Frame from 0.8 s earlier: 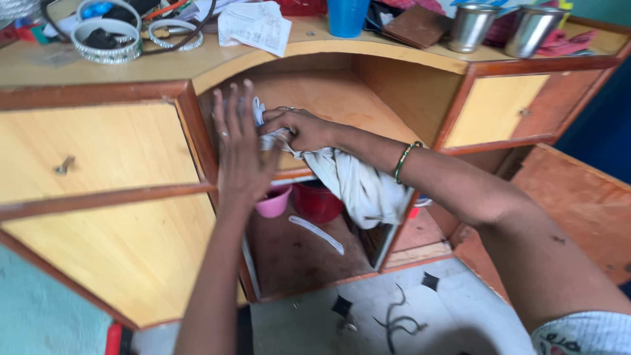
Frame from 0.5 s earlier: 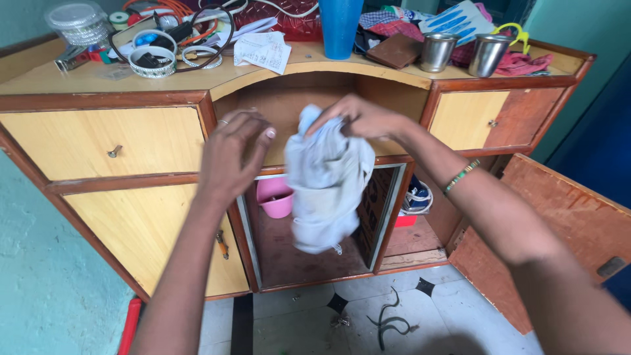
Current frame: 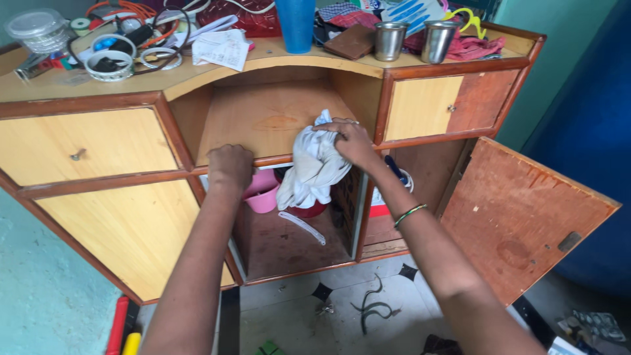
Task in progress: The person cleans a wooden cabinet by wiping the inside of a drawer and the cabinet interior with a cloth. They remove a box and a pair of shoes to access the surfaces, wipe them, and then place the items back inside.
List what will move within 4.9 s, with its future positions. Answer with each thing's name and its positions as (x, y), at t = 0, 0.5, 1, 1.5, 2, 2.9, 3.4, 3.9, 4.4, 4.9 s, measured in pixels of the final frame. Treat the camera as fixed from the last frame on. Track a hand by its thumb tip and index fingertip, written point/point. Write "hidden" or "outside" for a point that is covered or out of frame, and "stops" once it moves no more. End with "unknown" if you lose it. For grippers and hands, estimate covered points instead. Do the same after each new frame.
pale blue-white cloth: (314, 166) (313, 171) (313, 173) (334, 186) (330, 177) (325, 185) (325, 177) (325, 175) (340, 146) (307, 143)
left hand: (250, 171)/(242, 166) (247, 172)/(226, 152) (244, 157)/(236, 147) (241, 164)/(240, 163) (227, 192)/(225, 157) (240, 165)/(217, 172) (234, 163)/(217, 165) (230, 168)/(222, 164) (239, 144)/(230, 143) (255, 134)/(242, 126)
right hand: (343, 142)/(317, 129) (336, 145)/(312, 132) (341, 150)/(322, 132) (344, 148)/(329, 136) (334, 134)/(324, 130) (332, 143)/(322, 135) (342, 139)/(328, 133) (345, 141)/(332, 130) (364, 119)/(339, 90) (325, 10)/(330, 12)

